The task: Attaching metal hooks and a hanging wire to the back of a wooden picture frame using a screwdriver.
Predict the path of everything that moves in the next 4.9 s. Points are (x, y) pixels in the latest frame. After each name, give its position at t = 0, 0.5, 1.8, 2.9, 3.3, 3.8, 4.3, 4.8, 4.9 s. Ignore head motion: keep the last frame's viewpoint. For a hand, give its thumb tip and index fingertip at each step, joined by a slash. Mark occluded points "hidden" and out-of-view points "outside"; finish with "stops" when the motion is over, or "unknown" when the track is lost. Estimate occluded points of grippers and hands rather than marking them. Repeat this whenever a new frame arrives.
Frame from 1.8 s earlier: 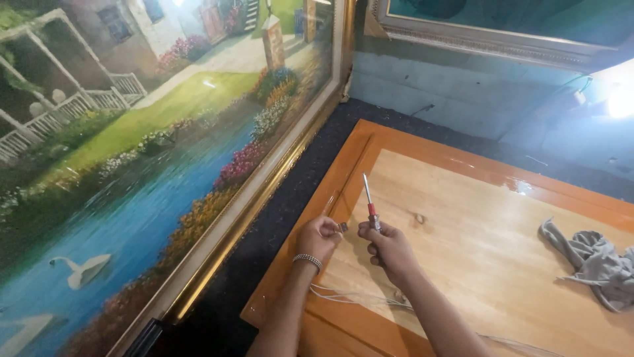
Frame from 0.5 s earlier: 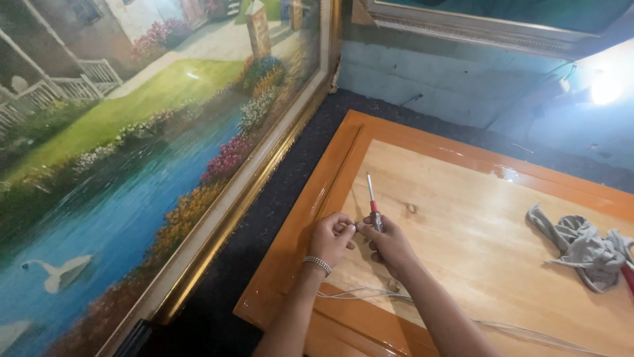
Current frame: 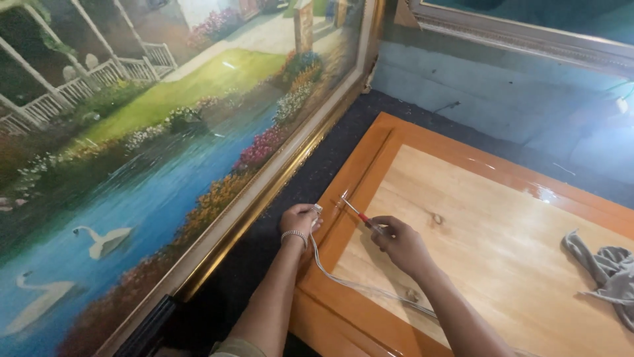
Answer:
screwdriver shaft with red collar: (357, 212) (342, 218) (332, 201) (325, 203) stops
clear screwdriver handle: (378, 229) (365, 226) (343, 190) hidden hidden hidden hidden hidden hidden
left hand: (319, 213)/(317, 208) (321, 212)/(320, 209) (320, 215)/(322, 210) (329, 224)/(318, 218) (328, 231)/(321, 222) (327, 228)/(327, 218) stops
right hand: (373, 236)/(373, 224) (364, 233)/(362, 222) (345, 195)/(335, 189) (327, 193)/(335, 190) (327, 191)/(347, 188) (324, 181)/(333, 191) (323, 192)/(341, 198) (334, 204)/(337, 197) (332, 193)/(338, 193)

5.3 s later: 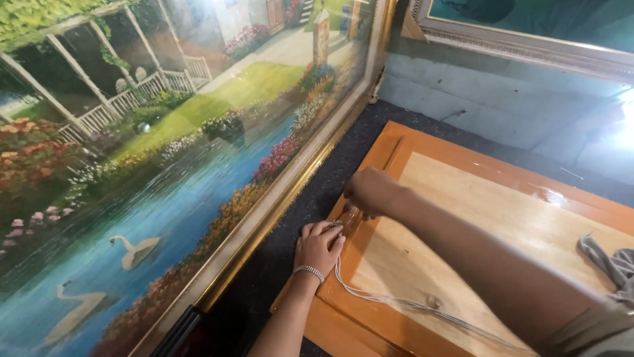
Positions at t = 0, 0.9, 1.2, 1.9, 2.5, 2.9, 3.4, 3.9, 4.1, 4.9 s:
right hand: (349, 203)/(349, 208) (353, 205)/(354, 208) (352, 200)/(371, 196) (348, 203)/(361, 203) (346, 194)/(363, 197) (343, 197)/(358, 201) (344, 193)/(361, 196) (340, 191)/(359, 199) (361, 206)/(368, 201) (349, 191)/(361, 194)

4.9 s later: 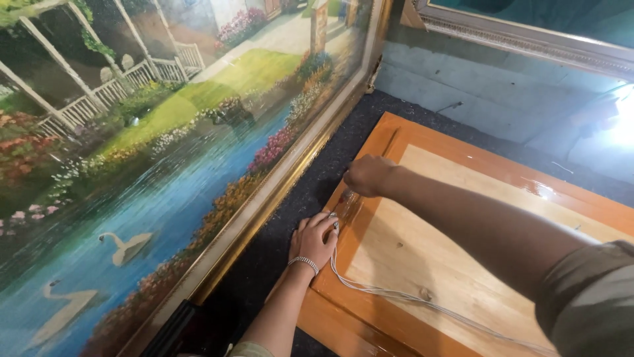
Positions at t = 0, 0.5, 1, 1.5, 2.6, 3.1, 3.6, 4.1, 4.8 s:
right hand: (346, 182)/(358, 185) (349, 182)/(363, 182) (347, 183)/(356, 173) (351, 190)/(355, 178) (361, 193)/(366, 189) (356, 199)/(364, 194) (362, 193)/(362, 193) (358, 193)/(360, 187) (337, 194)/(347, 195)

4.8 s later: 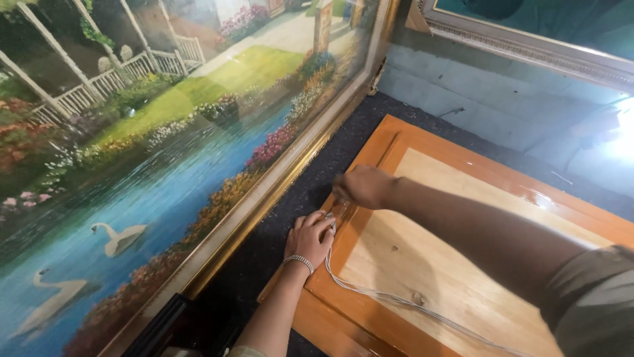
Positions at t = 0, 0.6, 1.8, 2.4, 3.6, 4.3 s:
right hand: (334, 193)/(344, 195) (347, 196)/(344, 194) (339, 192)/(350, 191) (337, 188)/(346, 196) (339, 198)/(353, 197) (339, 197)/(340, 192)

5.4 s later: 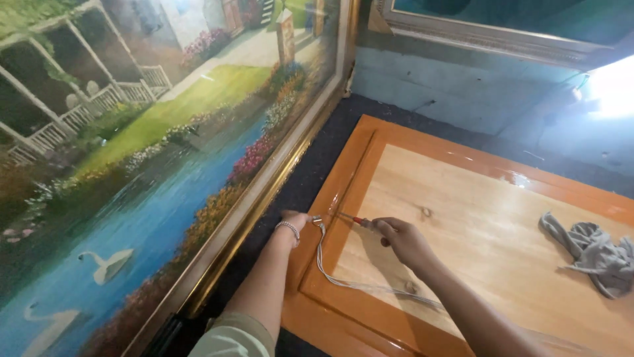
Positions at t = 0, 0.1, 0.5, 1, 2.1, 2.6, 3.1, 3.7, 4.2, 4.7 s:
screwdriver shaft with red collar: (352, 218) (342, 212) (330, 209) (329, 208) (317, 202) stops
clear screwdriver handle: (371, 225) (362, 213) (347, 202) (346, 200) hidden hidden hidden hidden hidden hidden
left hand: (316, 223)/(295, 217) (310, 220)/(289, 215) (299, 207)/(290, 216) (310, 217)/(295, 214) (310, 217)/(295, 215) (307, 221)/(295, 215) (302, 215)/(293, 213) (307, 220)/(296, 214) (308, 219)/(305, 209) (309, 216)/(313, 209)
right hand: (380, 223)/(376, 222) (363, 211)/(360, 209) (342, 198)/(341, 195) (338, 197)/(339, 196) (305, 198)/(326, 191) (320, 200)/(328, 189) (314, 192)/(333, 190) (316, 191)/(332, 187) (311, 192)/(328, 181) (314, 184)/(316, 175)

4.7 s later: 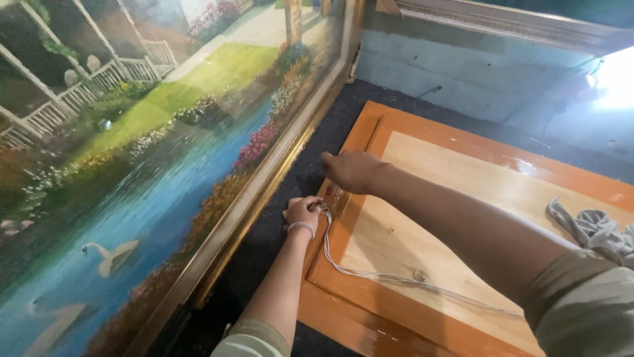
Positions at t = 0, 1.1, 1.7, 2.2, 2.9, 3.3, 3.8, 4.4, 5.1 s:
screwdriver shaft with red collar: (328, 192) (330, 189) (389, 224) (406, 236) (359, 228) stops
clear screwdriver handle: hidden (340, 176) (429, 237) (442, 257) (385, 243) (385, 243) (385, 243) (385, 243) (459, 250)
hanging wire with metal hooks: (384, 277) (383, 275) (431, 291) stops
left hand: (317, 208)/(321, 202) (319, 209)/(320, 204) (368, 219)/(367, 217) (397, 242)/(393, 245) outside outside outside outside (489, 283)/(490, 282)
right hand: (327, 176)/(328, 167) (337, 179)/(332, 173) (439, 244)/(445, 233) (496, 265)/(497, 254) outside outside outside outside (529, 278)/(523, 260)

